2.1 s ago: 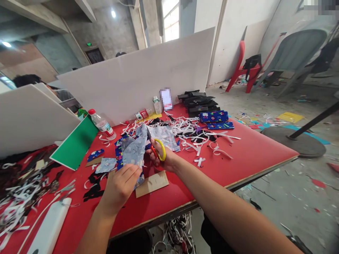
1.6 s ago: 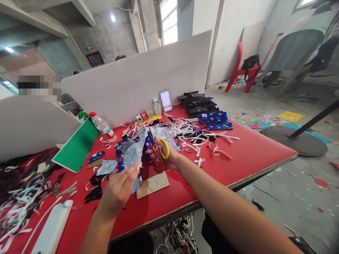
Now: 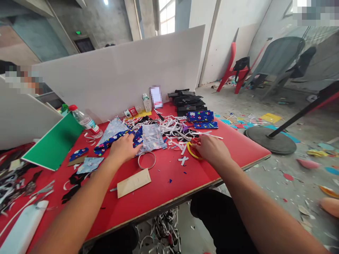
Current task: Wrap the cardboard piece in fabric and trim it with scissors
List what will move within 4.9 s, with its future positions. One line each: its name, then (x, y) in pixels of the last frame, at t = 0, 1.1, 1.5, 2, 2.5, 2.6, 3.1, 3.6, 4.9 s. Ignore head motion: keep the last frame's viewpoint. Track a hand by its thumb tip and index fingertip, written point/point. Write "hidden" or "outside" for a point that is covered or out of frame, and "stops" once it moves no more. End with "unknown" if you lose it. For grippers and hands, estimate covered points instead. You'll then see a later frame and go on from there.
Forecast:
scissors with yellow and red handles: (193, 147) (203, 147) stops
rectangular cardboard piece: (133, 183) (161, 134) (155, 154) (141, 164) (131, 162) (130, 164) (132, 165) (132, 165) (139, 164)
patterned fabric piece with pale backing: (151, 138) (151, 138) (147, 185) (155, 193) (155, 193) (155, 193) (155, 193) (155, 193) (148, 193)
left hand: (137, 141)/(133, 137) (163, 223)/(167, 228) (156, 206)/(152, 178) (136, 173)/(134, 161) (134, 177)/(125, 154) (135, 180)/(121, 152) (135, 183)/(129, 162) (135, 183)/(128, 162) (138, 185)/(136, 166)
right hand: (193, 144)/(196, 145) (164, 139)/(169, 138) (165, 145)/(171, 161) (150, 157)/(156, 159) (140, 167)/(136, 163) (140, 168)/(136, 165) (141, 170)/(137, 167) (141, 170)/(137, 168) (148, 181)/(146, 164)

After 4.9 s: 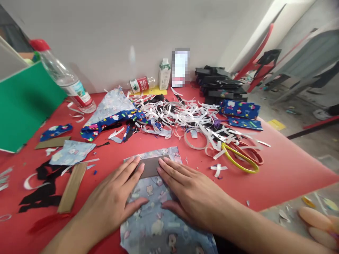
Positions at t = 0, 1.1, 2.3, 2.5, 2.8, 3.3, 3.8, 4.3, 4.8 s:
scissors with yellow and red handles: (236, 152) (213, 134) (231, 135) (230, 137) (244, 142) (201, 240) (192, 241) (193, 237) (190, 233)
rectangular cardboard piece: (151, 167) (157, 160) (138, 168) (137, 169) (136, 166) (126, 171) (137, 182) (134, 184) (133, 188)
patterned fabric piece with pale backing: (156, 205) (177, 180) (157, 161) (156, 160) (154, 157) (145, 161) (153, 169) (151, 171) (152, 174)
left hand: (146, 197)/(144, 167) (164, 173)/(151, 164) (157, 183)/(149, 167) (156, 183)/(148, 166) (158, 183)/(146, 166) (143, 180)/(133, 171) (152, 190)/(144, 171) (148, 193)/(139, 169) (147, 194)/(140, 175)
right hand: (164, 195)/(160, 166) (227, 150)/(218, 142) (241, 147)/(252, 147) (240, 157)/(264, 149) (264, 170)/(242, 164) outside outside outside outside

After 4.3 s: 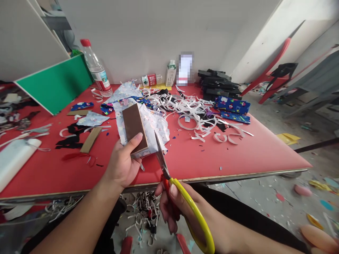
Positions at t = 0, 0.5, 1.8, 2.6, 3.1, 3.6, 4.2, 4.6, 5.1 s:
scissors with yellow and red handles: (173, 188) (172, 186) (174, 181) (177, 178) (178, 179) (174, 180) (175, 182) (171, 183) (172, 188)
rectangular cardboard piece: (135, 129) (134, 129) (142, 134) (147, 137) (148, 150) (140, 158) (142, 163) (127, 167) (141, 172)
patterned fabric piece with pale backing: (148, 128) (148, 128) (152, 130) (156, 132) (153, 140) (151, 153) (150, 158) (142, 168) (152, 167)
blue patterned fabric offcut: hidden hidden hidden hidden hidden hidden (168, 150) (162, 136) (170, 156)
left hand: (143, 133)/(140, 124) (142, 132)/(139, 124) (151, 140)/(148, 128) (160, 147)/(156, 138) (151, 143)/(146, 132) (143, 135)/(140, 132) (145, 135)/(146, 134) (132, 129)/(129, 128) (137, 131)/(135, 129)
right hand: (168, 181)/(165, 210) (165, 182)/(161, 204) (172, 174)/(158, 191) (174, 170)/(162, 191) (172, 183)/(171, 193) (164, 182)/(171, 194) (169, 189)/(169, 196) (167, 190)/(159, 195) (164, 192)/(161, 198)

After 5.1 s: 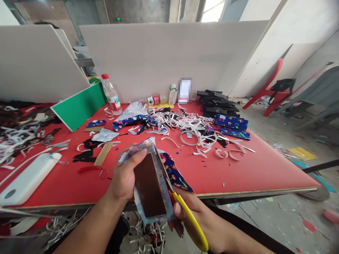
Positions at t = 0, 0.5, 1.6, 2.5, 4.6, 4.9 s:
scissors with yellow and red handles: (176, 200) (175, 199) (167, 164) (230, 164) (238, 165) (238, 165)
rectangular cardboard piece: (149, 185) (149, 190) (125, 156) (166, 158) (169, 162) (170, 164)
patterned fabric piece with pale backing: (158, 181) (161, 188) (132, 155) (165, 168) (165, 171) (169, 172)
blue patterned fabric offcut: (173, 171) (173, 172) (153, 166) (135, 140) (132, 135) (128, 137)
left hand: (146, 149)/(144, 147) (150, 152)/(148, 154) (113, 128)/(115, 131) (151, 152)/(149, 148) (130, 140)/(133, 131) (163, 163)/(166, 154)
right hand: (169, 201)/(167, 211) (172, 205)/(161, 211) (156, 167)/(170, 169) (231, 163)/(233, 158) unknown

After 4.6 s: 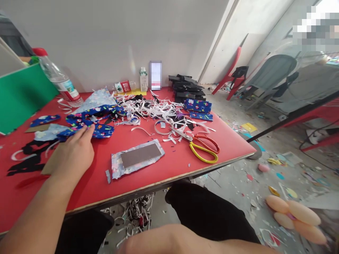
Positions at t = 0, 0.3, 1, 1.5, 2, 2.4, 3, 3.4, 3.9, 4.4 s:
rectangular cardboard piece: (141, 155) (141, 157) (133, 158) (133, 158) (133, 158) (133, 158) (133, 158) (133, 158) (142, 152) (127, 112)
patterned fabric piece with pale backing: (138, 165) (140, 166) (127, 168) (127, 168) (127, 168) (127, 168) (127, 168) (127, 168) (139, 161) (131, 129)
blue patterned fabric offcut: (93, 132) (86, 135) stops
thin white tape roll: (163, 127) (163, 127) (140, 148) (144, 141) (164, 134) (162, 126) (153, 128) (152, 145) (171, 136) (167, 146)
left hand: (90, 139)/(94, 127) (129, 158)/(133, 149) (122, 149)/(120, 137) (118, 149)/(127, 149) (138, 177)/(148, 175) (144, 179)/(153, 177) (120, 158)/(122, 153) (97, 144)/(98, 135) (144, 164)/(144, 148) (127, 97)/(126, 100)

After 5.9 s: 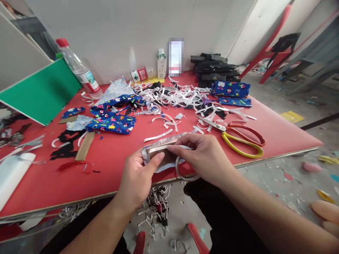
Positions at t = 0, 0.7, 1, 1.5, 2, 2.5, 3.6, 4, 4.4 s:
rectangular cardboard piece: (165, 156) (163, 158) (163, 158) (165, 155) (165, 157) (171, 157) (167, 162) (166, 173) (165, 163)
patterned fabric piece with pale backing: (165, 164) (162, 167) (162, 167) (164, 164) (165, 166) (169, 167) (165, 172) (164, 164) (164, 151)
thin white tape roll: (186, 168) (187, 169) (188, 168) (194, 156) (197, 154) (204, 153) (202, 139) (196, 133) (182, 138)
left hand: (165, 151)/(168, 141) (158, 146)/(165, 142) (157, 148)/(165, 145) (154, 145)/(160, 141) (153, 147)/(156, 141) (152, 150)/(155, 145) (151, 164)/(150, 153) (166, 170)/(168, 149) (169, 154)/(164, 174)
right hand: (168, 146)/(174, 151) (168, 146)/(172, 153) (168, 145)/(171, 150) (175, 140)/(181, 145) (177, 141)/(181, 141) (191, 142)/(187, 141) (191, 141)/(189, 138) (185, 147)/(186, 149) (175, 153)/(173, 154)

